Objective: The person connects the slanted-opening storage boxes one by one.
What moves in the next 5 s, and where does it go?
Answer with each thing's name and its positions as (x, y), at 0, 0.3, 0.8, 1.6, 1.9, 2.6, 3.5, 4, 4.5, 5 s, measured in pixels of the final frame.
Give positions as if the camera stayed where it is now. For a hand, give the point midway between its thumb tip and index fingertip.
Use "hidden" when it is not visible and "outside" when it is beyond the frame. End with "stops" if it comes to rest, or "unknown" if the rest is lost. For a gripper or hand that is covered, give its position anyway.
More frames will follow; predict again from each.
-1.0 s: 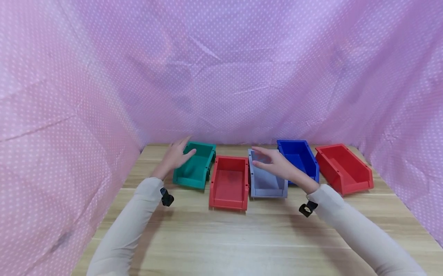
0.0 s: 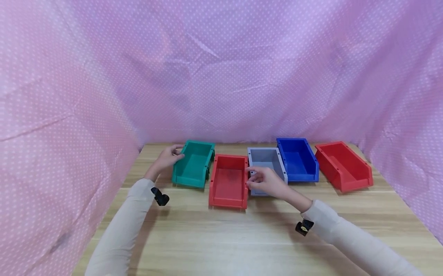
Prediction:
green storage bin: (194, 163) (191, 166) (186, 168) stops
red storage bin: (229, 181) (224, 179) (219, 177) (221, 175) (223, 173) (226, 154) (221, 160) stops
left hand: (180, 151) (177, 153) (172, 155) stops
right hand: (244, 179) (240, 177) (234, 169) (233, 162) (236, 158) (242, 144) (236, 151) stops

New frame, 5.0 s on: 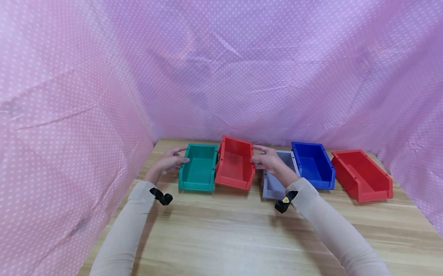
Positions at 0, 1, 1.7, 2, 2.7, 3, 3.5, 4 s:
right hand: (250, 154) (253, 154) (254, 154) (255, 154) (254, 154) (251, 151) (250, 151) (240, 142)

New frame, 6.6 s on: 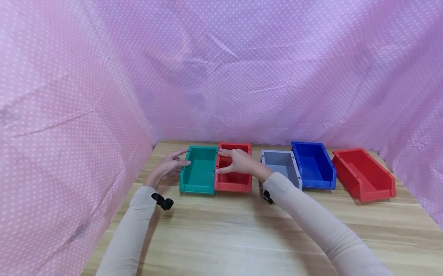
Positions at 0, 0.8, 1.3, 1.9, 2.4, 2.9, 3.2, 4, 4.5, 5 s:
right hand: (216, 162) (216, 165) (216, 166) (215, 167) (215, 167) (215, 167) (227, 155) (295, 157) (299, 167) (295, 168)

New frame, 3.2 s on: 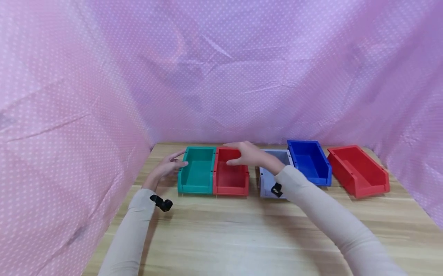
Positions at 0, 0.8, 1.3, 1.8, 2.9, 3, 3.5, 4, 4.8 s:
gray storage bin: (276, 174) (276, 174) (278, 174) (275, 173) (267, 173) (267, 173) (271, 172) (271, 175) (269, 162)
right hand: (224, 155) (291, 155) (295, 165) (291, 166) (280, 163) (280, 163) (285, 160) (284, 164) (283, 153)

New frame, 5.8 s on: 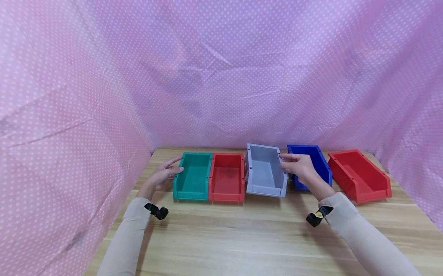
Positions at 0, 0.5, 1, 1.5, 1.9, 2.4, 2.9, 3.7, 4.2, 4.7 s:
right hand: (280, 161) (278, 161) (277, 160) (276, 160) (276, 160) (271, 151) (247, 161) (244, 168) (244, 172) (243, 173)

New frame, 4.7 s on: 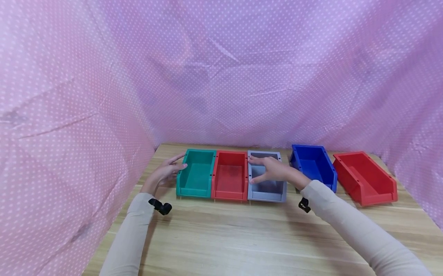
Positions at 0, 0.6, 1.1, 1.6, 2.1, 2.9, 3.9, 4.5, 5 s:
right hand: (247, 172) (247, 174) (247, 173) (276, 154) (330, 156) (329, 160) (325, 161) stops

